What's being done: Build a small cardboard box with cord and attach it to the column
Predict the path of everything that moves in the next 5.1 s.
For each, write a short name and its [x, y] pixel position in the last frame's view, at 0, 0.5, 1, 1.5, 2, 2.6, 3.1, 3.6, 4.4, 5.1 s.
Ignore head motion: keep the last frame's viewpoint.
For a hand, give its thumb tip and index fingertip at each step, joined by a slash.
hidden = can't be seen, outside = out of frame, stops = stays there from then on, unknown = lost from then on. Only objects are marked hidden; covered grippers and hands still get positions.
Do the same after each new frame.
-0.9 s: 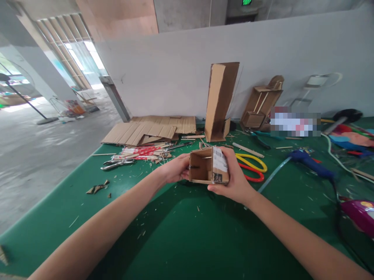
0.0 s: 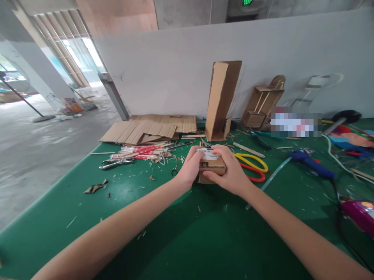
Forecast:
small cardboard box with black cord: [211, 166] [211, 167] [211, 169] [210, 169] [211, 169] [209, 168] [210, 169] [223, 152] [214, 160] [207, 164]
left hand: [204, 154]/[206, 151] [208, 151]/[205, 154] [211, 152]/[207, 153] [209, 153]/[207, 154] [211, 153]/[207, 156] [207, 153]/[206, 153] [208, 151]/[208, 153] [209, 160]/[207, 163] [216, 176]/[212, 143] [214, 170]/[214, 151]
right hand: [203, 173]/[210, 154] [204, 175]/[209, 156] [203, 175]/[208, 156] [203, 175]/[208, 156] [204, 175]/[209, 158] [202, 174]/[207, 156] [206, 177]/[211, 158] [238, 143]/[223, 142] [220, 156]/[213, 167] [212, 159]/[203, 147]

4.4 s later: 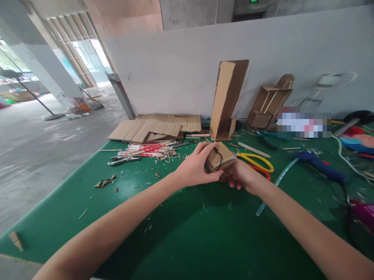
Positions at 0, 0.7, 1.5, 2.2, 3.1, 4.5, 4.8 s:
small cardboard box with black cord: [220, 159] [213, 162] [212, 167] [216, 157] [213, 159] [216, 169] [217, 170]
left hand: [222, 174]/[219, 142] [220, 168]/[220, 150] [221, 187]/[221, 155] [219, 159]/[212, 144] [201, 144]/[201, 140] [218, 174]/[221, 153] [219, 173]/[220, 157]
right hand: [226, 155]/[218, 166] [218, 157]/[209, 145] [211, 159]/[212, 159] [274, 122]/[268, 124] [219, 154]/[218, 154] [211, 131]/[222, 151] [207, 134]/[218, 150]

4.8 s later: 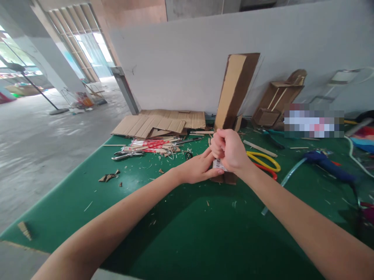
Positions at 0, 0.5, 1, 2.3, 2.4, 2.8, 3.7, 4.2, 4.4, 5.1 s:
thin wooden skewer: hidden hidden hidden hidden [217, 155] [219, 154] [224, 148] [224, 148] [222, 151] [217, 157]
right hand: [215, 130]/[226, 147] [215, 131]/[226, 147] [213, 137]/[223, 149] [214, 145]/[222, 155] [216, 144]/[220, 153] [219, 143]/[223, 154] [226, 131]/[234, 145] [224, 132]/[231, 146] [220, 134]/[226, 147] [216, 148]/[219, 157]

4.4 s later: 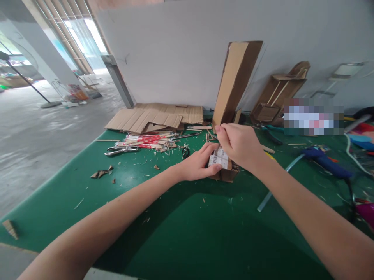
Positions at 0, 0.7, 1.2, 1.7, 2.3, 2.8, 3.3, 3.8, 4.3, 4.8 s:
thin wooden skewer: [219, 147] [214, 153] hidden hidden hidden hidden hidden [219, 148] [263, 106] hidden
left hand: [223, 168]/[224, 148] [219, 161]/[227, 148] [215, 156]/[224, 154] [214, 156]/[223, 152] [215, 156]/[223, 152] [218, 167]/[224, 146] [224, 170]/[225, 152] [226, 171]/[227, 146] [226, 172]/[226, 148] [219, 167]/[221, 144]
right hand: [217, 129]/[223, 142] [213, 143]/[216, 153] [211, 146]/[214, 156] [211, 149]/[217, 158] [210, 150]/[218, 161] [219, 151]/[218, 154] [216, 151]/[216, 156] [223, 142]/[222, 148] [255, 106]/[248, 117] [270, 90]/[267, 122]

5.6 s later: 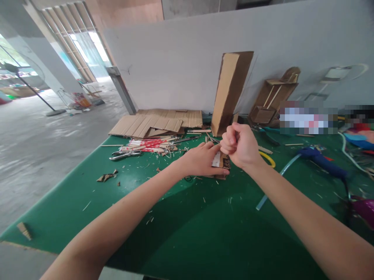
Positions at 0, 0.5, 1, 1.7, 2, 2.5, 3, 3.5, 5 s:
left hand: [230, 174]/[222, 153] [233, 175]/[223, 156] [233, 175]/[222, 158] [230, 165]/[226, 151] [233, 160]/[224, 151] [222, 144]/[223, 152] [216, 143]/[219, 150] [216, 146]/[223, 152] [219, 171]/[224, 156]
right hand: [230, 124]/[236, 142] [233, 122]/[238, 143] [227, 130]/[234, 147] [227, 136]/[221, 136] [225, 138]/[219, 132] [225, 142]/[221, 141] [223, 140]/[217, 144] [224, 144]/[221, 152] [191, 126]/[193, 131]

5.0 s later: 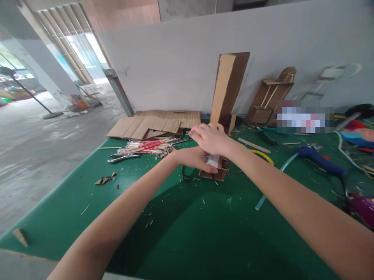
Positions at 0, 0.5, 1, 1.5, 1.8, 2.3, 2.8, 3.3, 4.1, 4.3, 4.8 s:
small cardboard box with black cord: [214, 165] [215, 166] [207, 144] [218, 140] [214, 151] [211, 152] [209, 156] [225, 142] [210, 158] [208, 160] [212, 149]
left hand: [218, 172]/[222, 156] [219, 173]/[222, 162] [202, 133]/[210, 129] [201, 128]/[205, 131] [205, 135]/[213, 135] [206, 137]/[211, 135] [206, 141]/[210, 140] [210, 142]/[212, 139] [202, 143]/[207, 138] [201, 145]/[206, 140] [202, 144]/[204, 144]
right hand: [189, 127]/[191, 132] [191, 132]/[199, 144] [227, 103]/[217, 108] [220, 150]/[223, 127] [216, 160]/[211, 141] [208, 153]/[207, 140] [206, 157]/[206, 144] [236, 132]/[228, 134] [214, 156]/[208, 154] [218, 146]/[207, 155] [209, 154]/[213, 148]

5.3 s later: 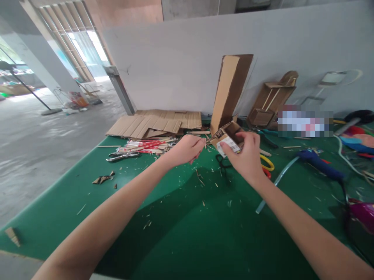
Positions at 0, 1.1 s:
small cardboard box with black cord: [228, 138] [206, 164]
thin wooden skewer: [208, 141] [191, 148]
left hand: [207, 143]/[198, 156] [192, 136]/[188, 141]
right hand: [221, 147]/[233, 138] [208, 183]/[208, 173]

